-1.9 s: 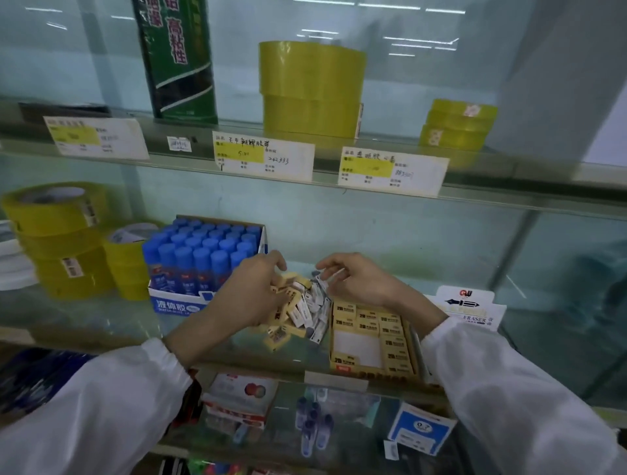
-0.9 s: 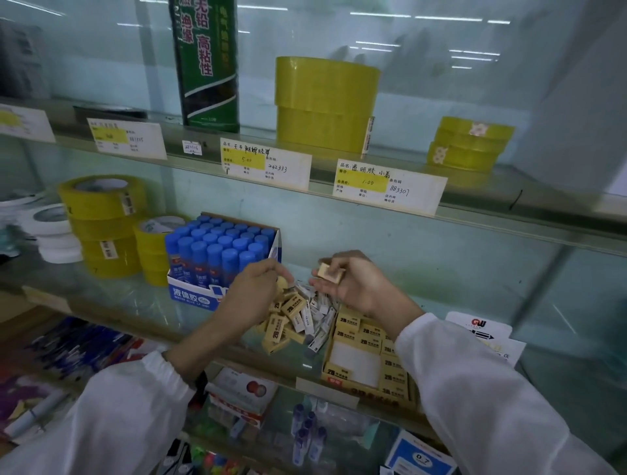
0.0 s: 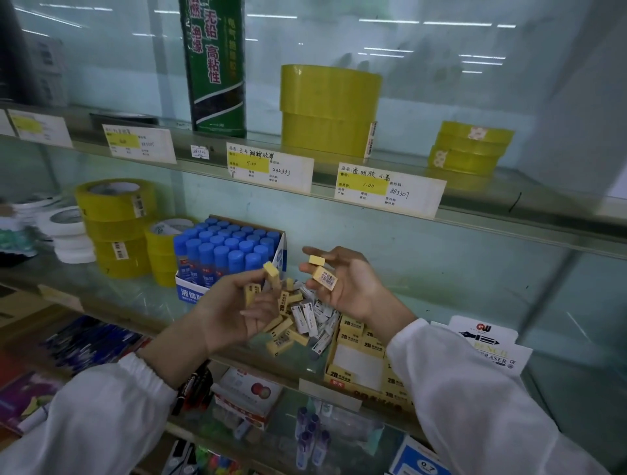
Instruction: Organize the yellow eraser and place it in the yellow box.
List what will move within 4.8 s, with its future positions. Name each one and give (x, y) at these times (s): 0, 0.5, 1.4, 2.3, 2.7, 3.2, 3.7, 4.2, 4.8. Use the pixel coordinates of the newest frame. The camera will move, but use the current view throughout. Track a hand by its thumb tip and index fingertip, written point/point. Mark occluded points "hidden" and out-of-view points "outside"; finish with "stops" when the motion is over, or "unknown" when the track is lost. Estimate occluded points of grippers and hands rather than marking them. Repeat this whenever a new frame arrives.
yellow 2B eraser: (325, 278) (288, 290) (350, 275) (364, 355) (371, 378) (369, 383) stops
yellow 2B eraser: hidden hidden (324, 290) (335, 303) (344, 313) (349, 317) (351, 320) (352, 356) (343, 363)
yellow 2B eraser: hidden hidden hidden hidden hidden hidden hidden (337, 300) (354, 302)
yellow 2B eraser: (253, 294) (249, 314) (322, 308) (321, 299) (326, 294) (327, 298) (328, 298) (318, 288) hidden
left hand: (278, 276)/(281, 284) (264, 295)/(275, 311) (344, 279)/(354, 290) (337, 297)/(356, 289) (350, 304)/(359, 293) (353, 308)/(362, 298) (354, 308)/(367, 299) (340, 284)/(353, 278) (364, 317)/(356, 307)
right hand: (319, 261)/(299, 255) (277, 307)/(278, 288) (329, 297)/(329, 285) (366, 355)/(359, 343) (370, 368)/(361, 358) (364, 371)/(358, 363) (355, 325)/(358, 296) (355, 344)/(355, 344) (373, 292)/(373, 291)

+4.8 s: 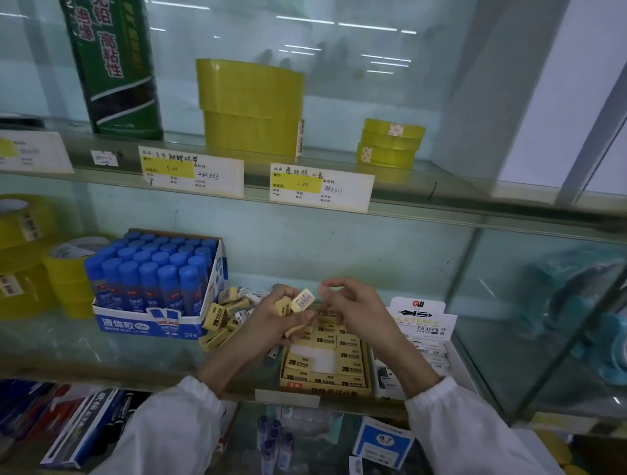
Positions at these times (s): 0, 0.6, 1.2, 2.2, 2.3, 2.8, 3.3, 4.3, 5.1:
yellow 2B eraser: (303, 301) (307, 315) (325, 358) (324, 367) stops
yellow 2B eraser: (284, 307) (275, 305) (292, 311) (312, 310) (314, 311) (319, 321) (318, 346) (300, 351) (300, 351)
yellow 2B eraser: hidden hidden (277, 301) (280, 301) (281, 303) (284, 310) (291, 305) (305, 301) (322, 325)
left hand: (313, 313)/(305, 305) (312, 323)/(313, 310) (293, 318)/(307, 297) (305, 309)/(307, 292) (308, 309)/(311, 297) (308, 313)/(322, 310) (286, 310)/(307, 295) (309, 311)/(315, 290) (315, 340)/(324, 302)
right hand: (319, 288)/(319, 287) (311, 307)/(310, 313) (329, 351)/(324, 346) (328, 363)/(321, 354) (329, 364)/(321, 357) (318, 329)/(319, 309) (321, 337)/(321, 336) (325, 337)/(319, 339) (328, 321)/(331, 319)

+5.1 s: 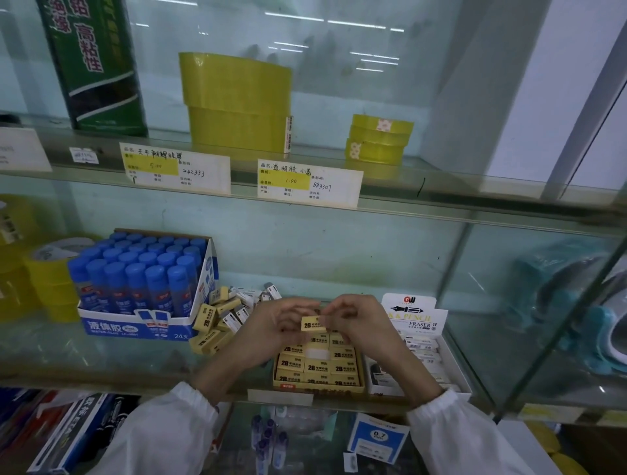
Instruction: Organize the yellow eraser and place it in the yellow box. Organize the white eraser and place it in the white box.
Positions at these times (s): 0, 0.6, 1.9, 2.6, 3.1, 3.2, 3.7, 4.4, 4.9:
yellow 2B eraser: (313, 323) (318, 349) (317, 351) (317, 351) (317, 351) (317, 351) (317, 351) (317, 351) hidden
bunch of white erasers: (235, 318) (235, 318) (246, 324) (236, 298) (255, 311) (255, 308) (234, 280) (274, 302) (336, 314)
white eraser: hidden hidden hidden (267, 290) (275, 273) (294, 274) (293, 295) (289, 275) (388, 302)
left hand: (308, 338)/(315, 300) (289, 345)/(315, 303) (231, 320)/(257, 303) (247, 303)/(246, 287) (252, 320)/(261, 304) (253, 310)/(258, 304) (249, 270)/(252, 271) (272, 255)/(302, 278) (353, 294)/(351, 306)
right hand: (320, 319)/(323, 317) (323, 337)/(324, 342) (292, 303)/(290, 288) (254, 301)/(270, 304) (275, 278)/(277, 285) (289, 267)/(284, 270) (273, 312)/(287, 314) (279, 289)/(293, 289) (390, 306)/(383, 306)

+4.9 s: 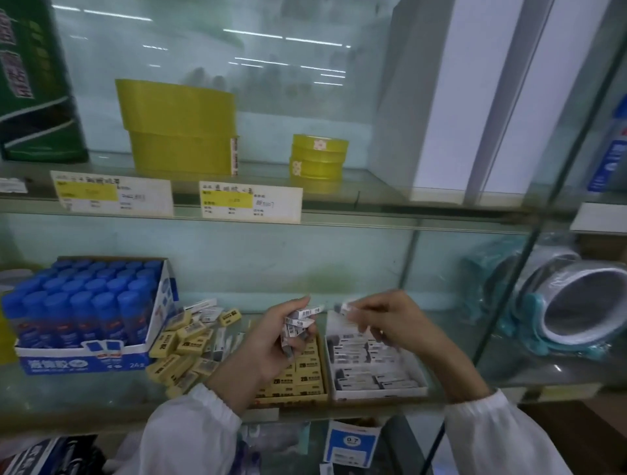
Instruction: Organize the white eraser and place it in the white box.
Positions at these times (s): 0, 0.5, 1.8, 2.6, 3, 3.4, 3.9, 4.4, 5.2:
bunch of white erasers: (297, 325) (309, 343) (313, 344) (314, 353) (307, 347) (315, 339) (317, 339) (305, 347) (313, 343)
white eraser: (347, 309) (371, 351) (370, 353) hidden hidden hidden hidden hidden hidden
white eraser: hidden hidden (325, 333) (339, 347) (370, 348) hidden hidden hidden hidden
white eraser: hidden hidden hidden hidden (319, 340) (327, 336) (333, 340) (369, 359) hidden
white eraser: hidden hidden hidden hidden hidden hidden hidden (314, 342) (329, 346)
left hand: (314, 304)/(313, 316) (324, 326)/(323, 326) (329, 323)/(325, 327) (334, 351)/(344, 339) (318, 344)/(326, 327) (340, 342)/(328, 331) (346, 346)/(338, 334) (317, 333)/(326, 327) (330, 332)/(337, 341)
right hand: (349, 312)/(342, 313) (377, 348)/(373, 345) (379, 357)/(371, 356) (351, 335)/(349, 329) (362, 365)/(359, 365) (358, 372)/(354, 370) (340, 356)/(341, 344) (381, 345)/(375, 352) (349, 335)/(351, 322)

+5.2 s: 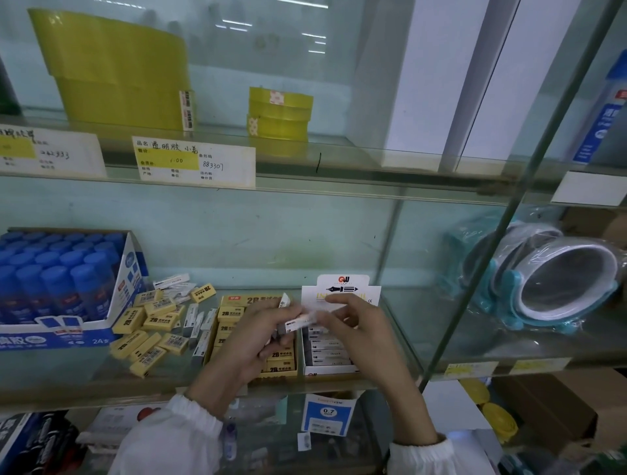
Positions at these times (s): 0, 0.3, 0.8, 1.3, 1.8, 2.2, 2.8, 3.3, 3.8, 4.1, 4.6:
white eraser: (300, 321) (305, 323) (342, 325) hidden hidden hidden hidden hidden hidden hidden hidden
white eraser: hidden hidden hidden (306, 320) (318, 318) (364, 327) (373, 322) (361, 332) hidden hidden hidden
white eraser: hidden hidden hidden hidden hidden (313, 323) (310, 325) (307, 327) (316, 316) (326, 311) (367, 320)
left hand: (302, 308)/(310, 316) (300, 308)/(307, 314) (281, 300)/(306, 303) (302, 313)/(303, 305) (299, 309)/(306, 312) (337, 323)/(345, 325) (371, 346)/(378, 348) (323, 310)/(339, 300) (317, 324)/(334, 296) (332, 321)/(333, 279) (285, 307)/(304, 291)
right hand: (320, 311)/(323, 298) (308, 320)/(311, 317) (348, 324)/(348, 316) (339, 329)/(336, 318) (331, 318)/(331, 314) (375, 315)/(370, 308) (390, 317)/(373, 315) (371, 334)/(358, 332) (367, 328)/(355, 317) (312, 337)/(316, 302) (364, 301)/(369, 307)

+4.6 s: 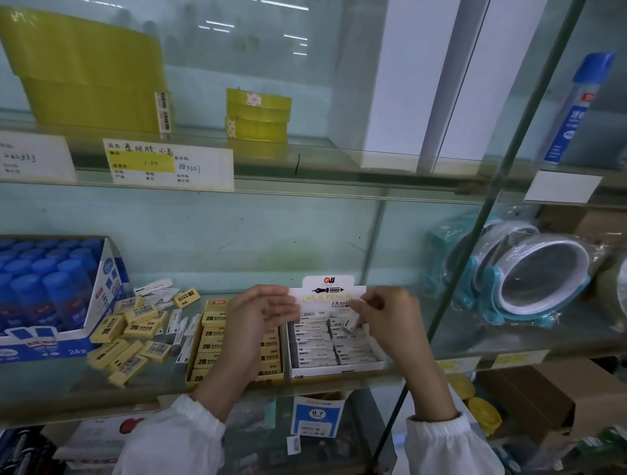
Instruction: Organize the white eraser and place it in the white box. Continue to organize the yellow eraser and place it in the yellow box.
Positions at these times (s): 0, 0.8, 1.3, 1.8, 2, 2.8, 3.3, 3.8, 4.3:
white eraser: (353, 320) (346, 318) (337, 317) hidden hidden hidden hidden hidden hidden
bunch of yellow erasers: (116, 355) (116, 355) (116, 355) (116, 355) (116, 355) (124, 350) (127, 344) (128, 310) (205, 301)
small bunch of yellow erasers: (142, 321) (142, 321) (142, 321) (142, 321) (142, 321) (137, 317) (139, 320) (151, 261) (223, 287)
left hand: (270, 309)/(289, 293) (313, 311)/(305, 306) (302, 313)/(297, 316) (261, 289)/(261, 297) (238, 292)/(236, 298) (133, 353)/(116, 338) (132, 343)/(135, 335) (132, 297)/(156, 295) (222, 278)/(236, 278)
right hand: (350, 301)/(355, 308) (364, 316)/(362, 323) (330, 309)/(331, 307) (313, 316)/(323, 320) (312, 312)/(319, 312) (145, 332)/(140, 310) (134, 337)/(115, 314) (146, 277)/(139, 255) (224, 293)/(217, 280)

